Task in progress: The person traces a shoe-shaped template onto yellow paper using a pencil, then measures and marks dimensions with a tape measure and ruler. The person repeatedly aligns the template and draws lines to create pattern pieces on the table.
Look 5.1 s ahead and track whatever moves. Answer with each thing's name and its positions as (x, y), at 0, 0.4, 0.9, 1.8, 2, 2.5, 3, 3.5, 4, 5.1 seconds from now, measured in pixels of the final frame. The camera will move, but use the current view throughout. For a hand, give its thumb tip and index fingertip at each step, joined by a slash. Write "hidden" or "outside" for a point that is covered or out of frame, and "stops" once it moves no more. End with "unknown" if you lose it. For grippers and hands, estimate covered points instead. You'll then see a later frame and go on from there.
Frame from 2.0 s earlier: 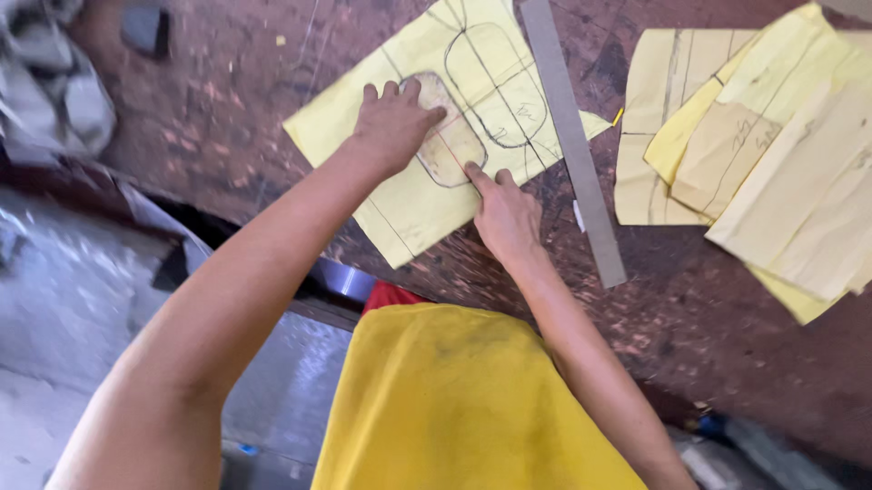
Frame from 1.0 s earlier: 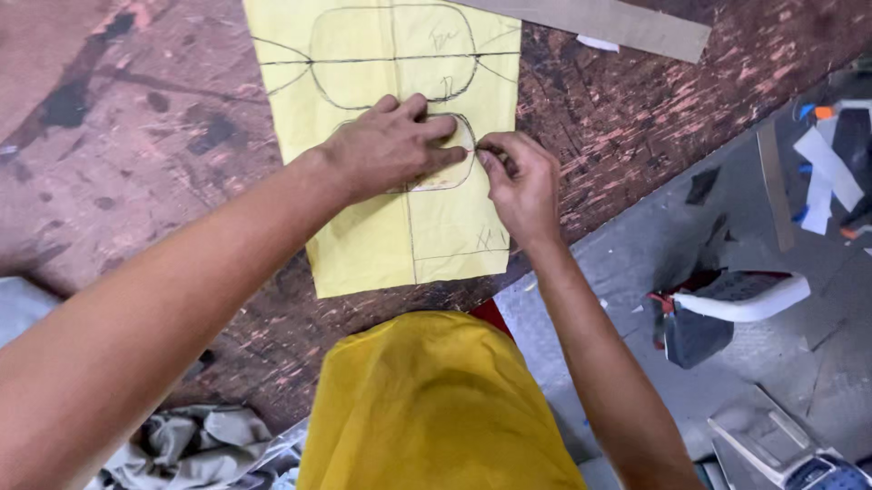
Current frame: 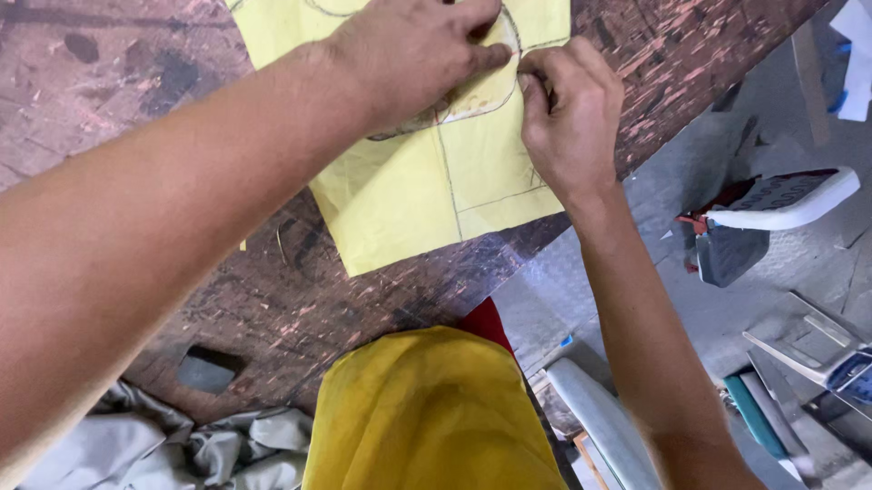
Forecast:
rounded template with red cross lines: (474, 93) (478, 91) (486, 86) (481, 89) (487, 88) (483, 88) (494, 86) (483, 92) (430, 71) (361, 17)
left hand: (466, 70)/(495, 50) (456, 70)/(503, 47) (462, 71)/(500, 47) (459, 73)/(504, 49) (452, 71)/(505, 44) (456, 81)/(499, 52) (428, 100)/(501, 45) (460, 83)/(494, 52) (345, 1)/outside (458, 64)/(386, 37)
right hand: (525, 73)/(527, 64) (513, 113)/(513, 102) (481, 126)/(477, 116) (460, 131)/(462, 125) (456, 128)/(457, 120) (454, 132)/(451, 122) (424, 139)/(421, 132) (531, 65)/(525, 53) (485, 87)/(493, 49) (480, 57)/(464, 14)

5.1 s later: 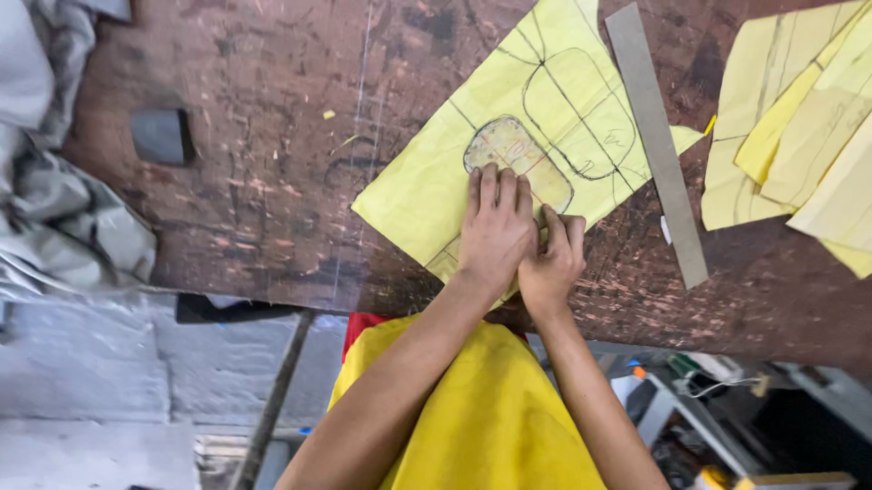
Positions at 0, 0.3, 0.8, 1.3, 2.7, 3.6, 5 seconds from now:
rounded template with red cross lines: (518, 161) (468, 161) (418, 208) (422, 186) (406, 204) (293, 284) hidden
left hand: (528, 219)/(519, 178) (539, 205)/(523, 172) (547, 183)/(530, 161) (554, 190)/(535, 160) (553, 188)/(544, 159) (536, 148)/(513, 117) (184, 429)/(178, 421)
right hand: (534, 228)/(548, 209) (546, 196)/(544, 171) (527, 107)/(521, 95) (496, 100)/(487, 95) (459, 135)/(455, 133) (598, 111)/(592, 99) outside

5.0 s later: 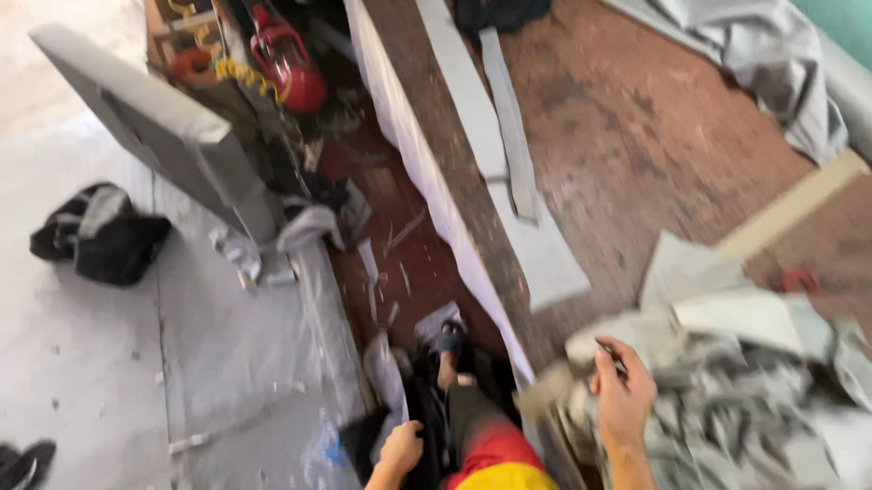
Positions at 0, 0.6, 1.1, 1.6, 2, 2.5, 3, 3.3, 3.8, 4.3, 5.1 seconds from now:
yellow tape measure: hidden hidden outside hidden hidden hidden hidden (509, 210) outside outside outside
left hand: (419, 441)/(420, 429) (431, 63)/(433, 57) (494, 18)/(488, 8) (601, 22)/outside (625, 147)/(645, 135) (634, 172)/(652, 161) (559, 157)/(575, 189) (511, 218)/(545, 257) outside outside outside
right hand: (599, 353)/(596, 343) (543, 197)/(545, 192) (557, 263)/(560, 264) unknown

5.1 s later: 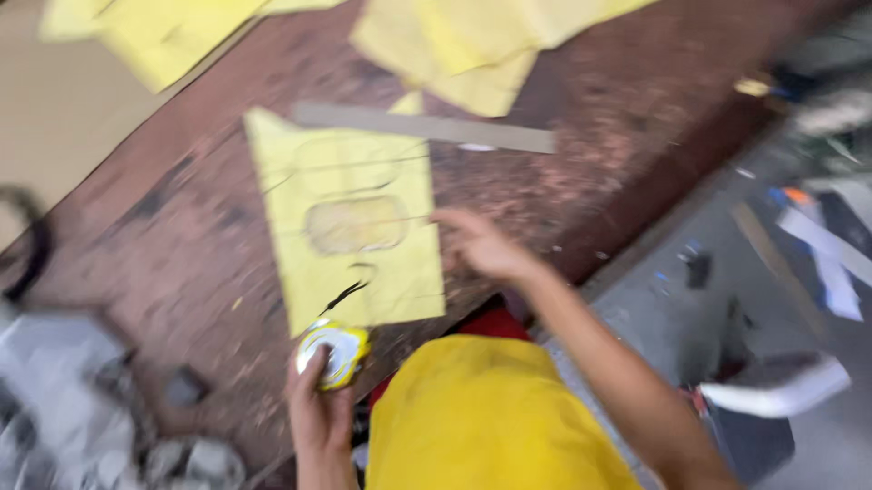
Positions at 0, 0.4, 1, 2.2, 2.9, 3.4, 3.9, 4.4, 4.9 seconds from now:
rounded template with red cross lines: (356, 225) (356, 225) (356, 225) (356, 225) (356, 225) (356, 225) (359, 243) (363, 235) (357, 234)
yellow paper sheet with traced ovals: (354, 220) (354, 220) (354, 220) (354, 220) (322, 254) (310, 263) stops
yellow tape measure: (331, 354) (311, 406) (317, 386) (345, 305) (381, 217) (417, 267) (397, 272) stops
left hand: (316, 362)/(314, 338) (317, 398)/(281, 390) (334, 377)/(297, 352) (322, 331)/(292, 333) (346, 331)/(292, 329) (340, 327)/(310, 318) (359, 279)/(298, 279) (361, 286)/(302, 273) (319, 312)/(302, 278)
right hand: (453, 260)/(428, 229) (383, 229)/(360, 233) (334, 351)/(338, 346) (378, 272)/(366, 268) (438, 179)/(423, 174) (459, 236)/(451, 221) (451, 217)/(444, 191) (336, 260)/(293, 252) (342, 255)/(297, 247)

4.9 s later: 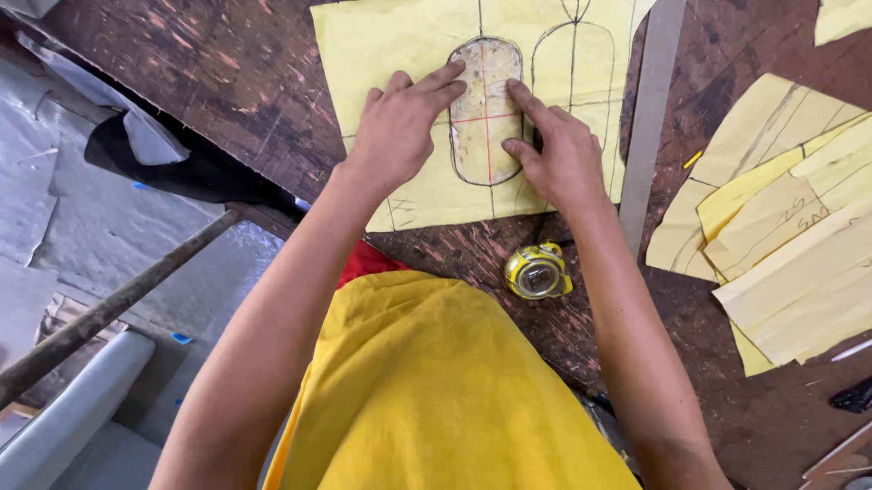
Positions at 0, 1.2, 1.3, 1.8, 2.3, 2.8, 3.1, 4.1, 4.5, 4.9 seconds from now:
rounded template with red cross lines: (486, 112) (491, 112) (491, 115) (498, 114) (499, 115) (498, 114) (499, 111) (534, 92) (548, 84) (548, 81)
left hand: (414, 127)/(458, 87) (462, 144)/(466, 79) (462, 147)/(465, 81) (462, 146)/(466, 81) (461, 146)/(467, 82) (460, 145)/(465, 80) (459, 143)/(465, 79) (492, 83)/(498, 117) (471, 82)/(480, 120) (467, 82)/(475, 118)
right hand: (505, 150)/(512, 81) (516, 156)/(520, 103) (515, 157)/(520, 103) (515, 155)/(521, 102) (515, 156)/(521, 104) (516, 153)/(520, 101) (495, 157)/(510, 103) (532, 183)/(533, 166) (356, 177)/(342, 177) (427, 164)/(425, 156)

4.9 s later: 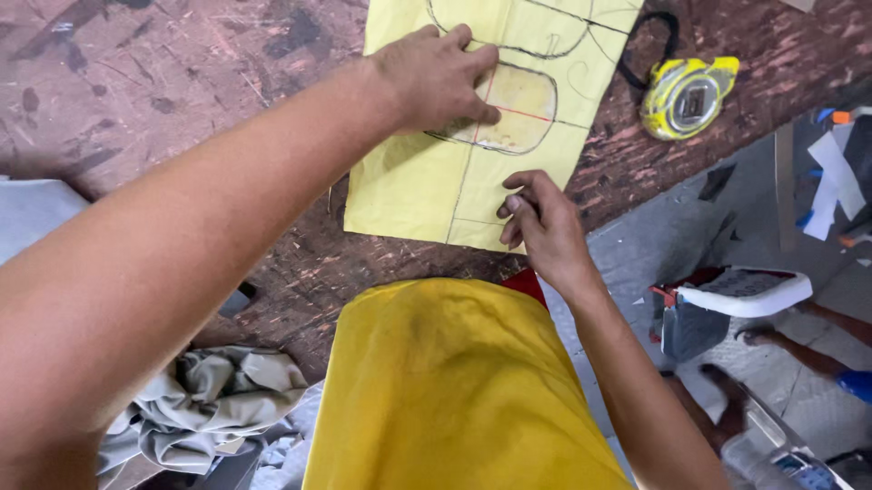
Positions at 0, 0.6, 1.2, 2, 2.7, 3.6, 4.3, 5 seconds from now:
left hand: (456, 125)/(494, 124) (455, 126)/(493, 133) (466, 135)/(483, 131) (494, 132)/(487, 89) (493, 126)/(486, 88) (492, 130)/(488, 87) (488, 128)/(481, 93) (486, 128)/(478, 86)
right hand: (512, 202)/(504, 196) (467, 168)/(467, 163) (435, 151)/(435, 142) (475, 160)/(474, 152) (513, 162)/(513, 154) (477, 160)/(477, 151) (457, 153)/(454, 145) (428, 153)/(419, 139)

